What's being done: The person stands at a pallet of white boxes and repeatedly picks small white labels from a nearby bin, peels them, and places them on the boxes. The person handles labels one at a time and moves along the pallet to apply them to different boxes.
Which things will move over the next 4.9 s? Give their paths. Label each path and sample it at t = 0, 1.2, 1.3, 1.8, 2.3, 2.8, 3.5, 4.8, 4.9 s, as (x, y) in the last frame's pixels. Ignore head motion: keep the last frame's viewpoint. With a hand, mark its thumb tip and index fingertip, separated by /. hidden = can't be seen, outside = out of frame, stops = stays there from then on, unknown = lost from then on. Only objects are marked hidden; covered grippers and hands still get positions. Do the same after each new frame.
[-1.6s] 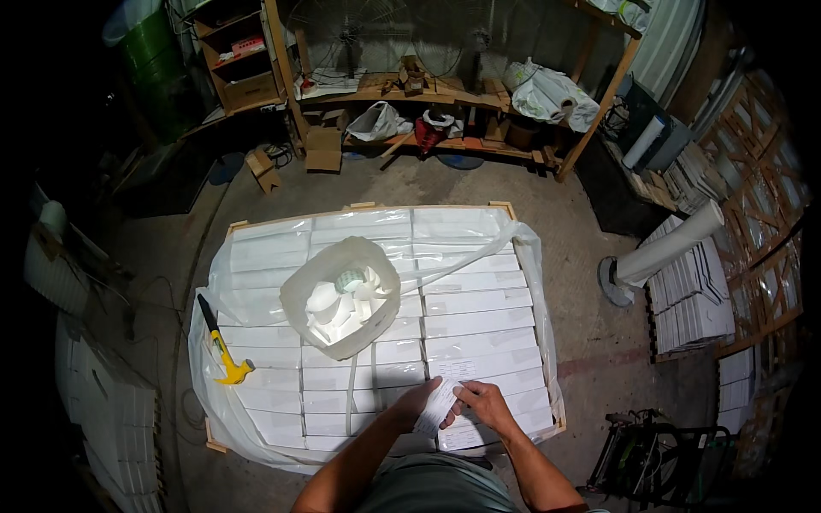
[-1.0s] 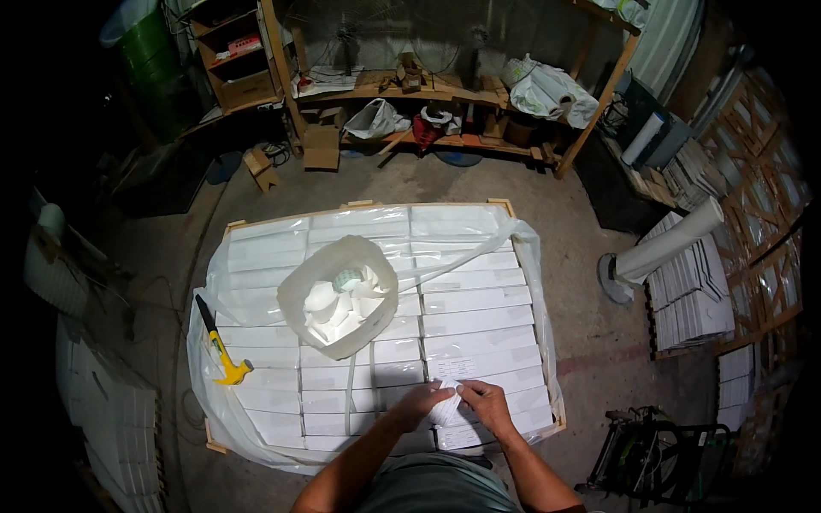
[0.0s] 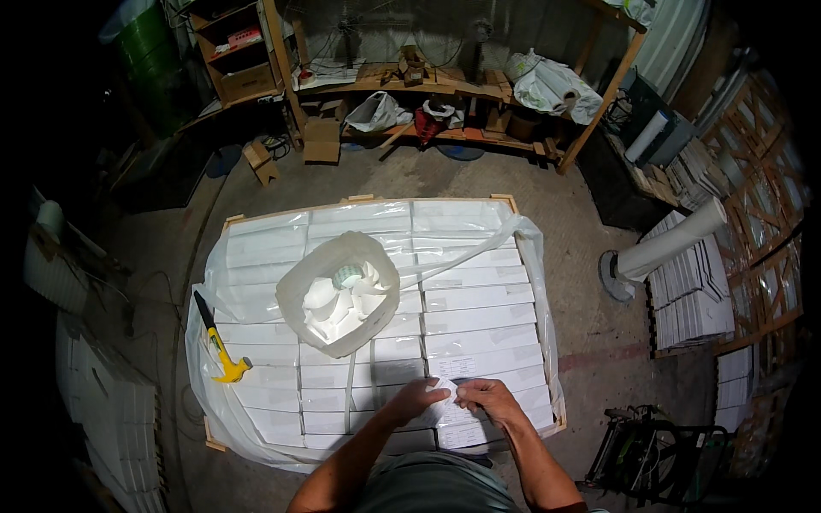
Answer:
white printed label: (441, 399) (444, 393) (444, 393) (461, 400) (518, 350) (469, 362) (454, 355) (442, 345) (440, 346)
label backing paper: hidden hidden hidden (440, 392) (414, 322) hidden hidden hidden hidden
left hand: (448, 394)/(449, 390) (446, 391)/(447, 391) (447, 392)/(447, 391) (449, 388)/(448, 389) (389, 329)/(387, 327) (414, 335)/(411, 334) (442, 352)/(437, 353) (420, 352)/(414, 350) (419, 355)/(417, 359)
right hand: (461, 390)/(458, 393) (460, 391)/(461, 387) (459, 391)/(461, 387) (455, 386)/(454, 387) (514, 352)/(510, 353) (481, 363)/(485, 364) (477, 355)/(477, 359) (462, 342)/(461, 345) (453, 338)/(448, 339)

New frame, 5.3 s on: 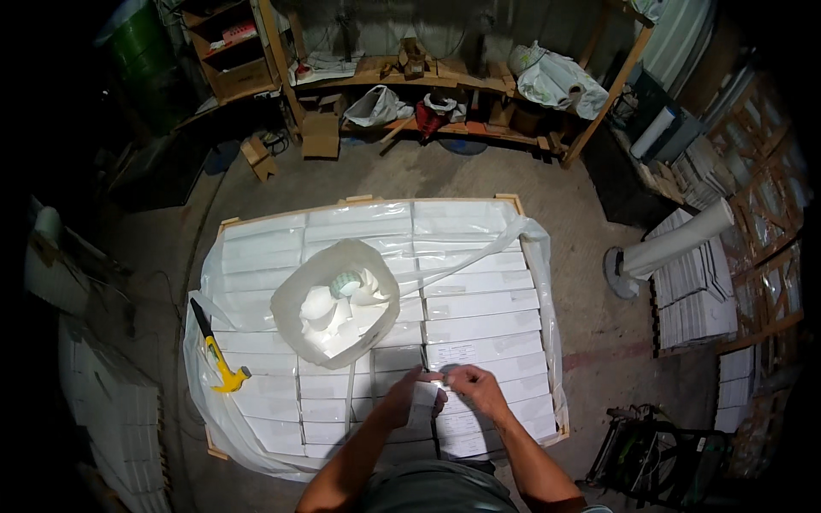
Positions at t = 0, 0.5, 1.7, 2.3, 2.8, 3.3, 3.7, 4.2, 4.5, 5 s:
white printed label: hidden (439, 400) (449, 399) (440, 407) (438, 405) (442, 403) (444, 404) (442, 402) (454, 403) (463, 376)
label backing paper: hidden hidden hidden hidden hidden hidden hidden hidden (438, 399) (438, 369)
left hand: (418, 367)/(443, 380) (442, 395)/(454, 410) (434, 391)/(445, 398) (444, 399)/(447, 398) (443, 400)/(445, 399) (445, 404)/(443, 400) (448, 403)/(447, 401) (444, 399)/(441, 398) (441, 394)/(445, 392) (426, 374)/(421, 369)
right hand: (452, 378)/(451, 376) (451, 392)/(450, 389) (469, 387)/(463, 390) (463, 394)/(456, 398) (457, 397)/(452, 399) (452, 405)/(454, 405) (455, 402)/(456, 402) (454, 400)/(457, 396) (461, 392)/(460, 393) (475, 366)/(472, 368)

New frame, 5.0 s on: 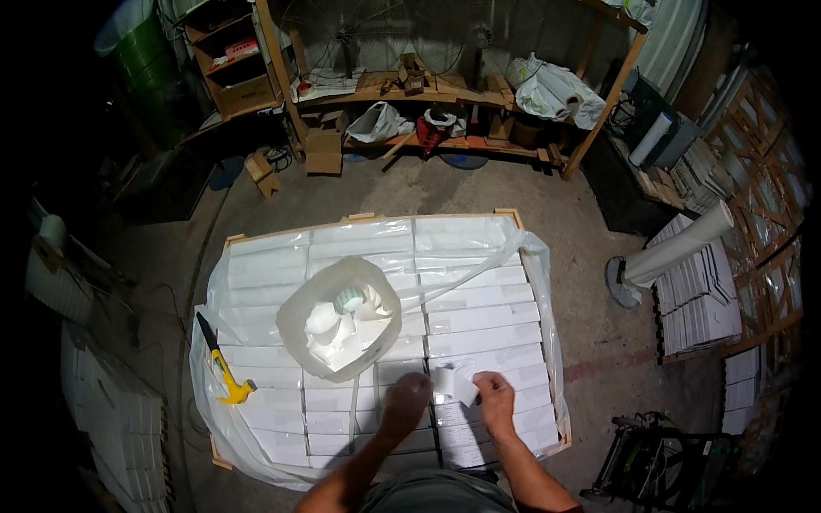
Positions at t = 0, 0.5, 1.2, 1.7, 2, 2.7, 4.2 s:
white printed label: (466, 387) (480, 373) (462, 367) (459, 348) stops
label backing paper: (441, 381) (332, 309) hidden hidden hidden hidden hidden
left hand: (430, 386)/(425, 381) (345, 319)/(339, 314) (447, 367)/(442, 369) (444, 343)/(437, 345) (446, 344)/(437, 344) (427, 349)/(418, 350) (409, 425)/(432, 448)
right hand: (477, 378)/(475, 380) (496, 369)/(496, 371) (485, 364)/(484, 368) (479, 350)/(480, 354) (477, 350)/(479, 355) (482, 348)/(490, 347) (419, 445)/(422, 444)

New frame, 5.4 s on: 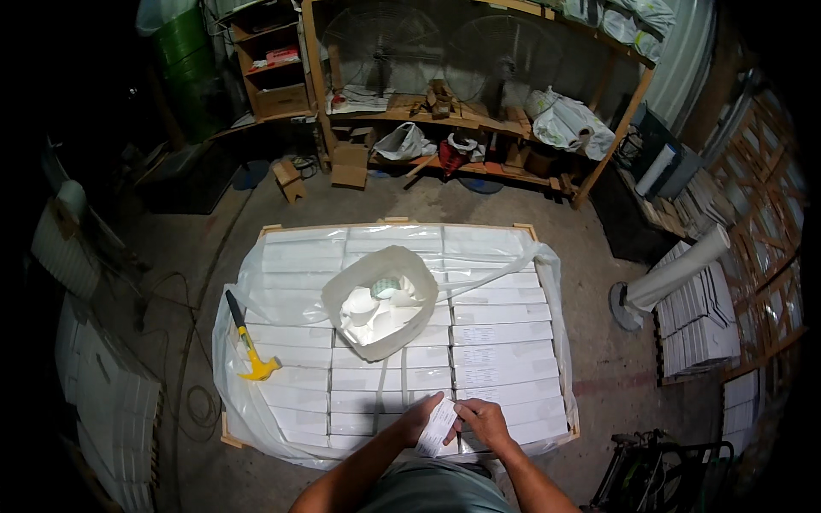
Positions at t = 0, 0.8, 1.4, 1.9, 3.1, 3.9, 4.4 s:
white printed label: (440, 422) (446, 406) (451, 403) stops
left hand: (440, 392)/(458, 414) (435, 387)/(456, 406) (454, 394)/(458, 398) (451, 395)/(455, 399) (453, 399)/(447, 402) (448, 394)/(443, 395) (450, 397)/(442, 395)
right hand: (458, 409)/(456, 406) (469, 396)/(467, 399) (472, 391)/(467, 399) (468, 391)/(462, 398) (462, 400)/(461, 401) stops

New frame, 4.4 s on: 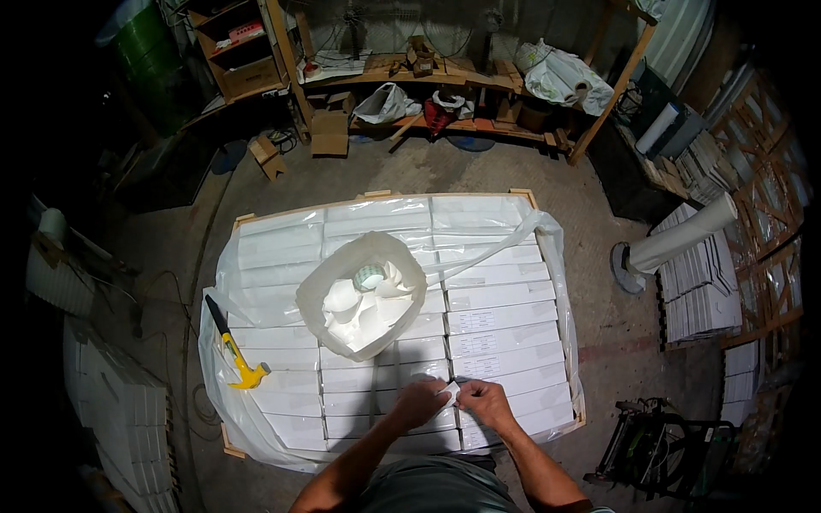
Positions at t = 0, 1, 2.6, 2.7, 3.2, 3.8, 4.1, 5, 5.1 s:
white printed label: (448, 395) (443, 395) (479, 347) (479, 347) (470, 340) (469, 312) (469, 312) (462, 291) (467, 297)
left hand: (449, 396)/(440, 393) (446, 387)/(444, 389) (443, 331)/(438, 324) (460, 340)/(454, 334) (458, 339)/(450, 344) (460, 300)/(452, 302) (459, 298)/(452, 300) (451, 314)/(445, 314) (453, 327)/(447, 324)
right hand: (459, 395)/(458, 399) (463, 389)/(465, 383) (498, 345)/(502, 348) (496, 345)/(501, 348) (494, 334)/(494, 339) (493, 307)/(494, 312) (491, 306)/(494, 312) (481, 293)/(475, 294) (495, 291)/(492, 290)

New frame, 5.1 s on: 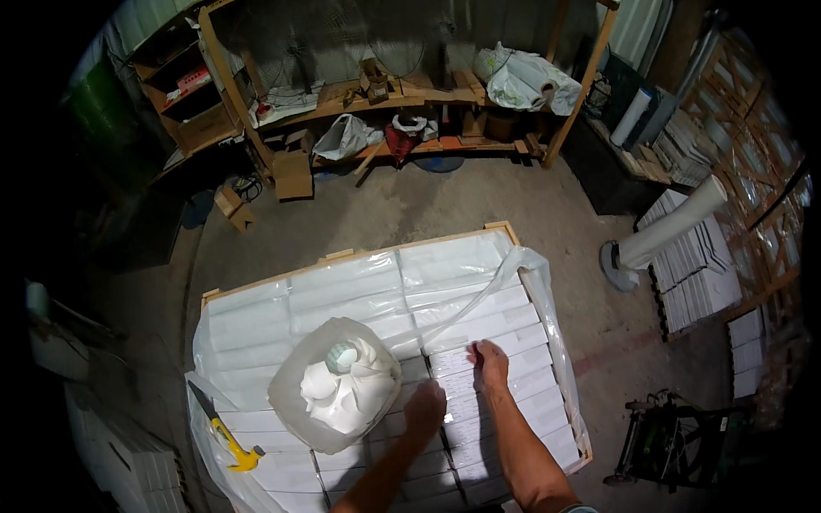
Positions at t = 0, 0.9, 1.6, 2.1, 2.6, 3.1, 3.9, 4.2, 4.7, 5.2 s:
white printed label: hidden (439, 467) (446, 468) (450, 471) (445, 467) (443, 464) (442, 460) (443, 457) (449, 453) (440, 457)
left hand: (440, 390)/(434, 387) (429, 439)/(459, 463) (439, 448)/(466, 461) (452, 453)/(459, 453) (447, 454)/(449, 451) (447, 454)/(450, 450) (445, 452)/(442, 450) (445, 453)/(441, 451) (452, 453)/(442, 451) (438, 445)/(437, 445)
right hand: (480, 344)/(477, 342) (454, 456)/(448, 450) (465, 454)/(463, 447) (467, 454)/(462, 454) (470, 454)/(458, 453) (464, 455)/(457, 452) (457, 454)/(455, 453) (458, 454)/(457, 455) (458, 452)/(460, 452) (456, 454)/(459, 446)

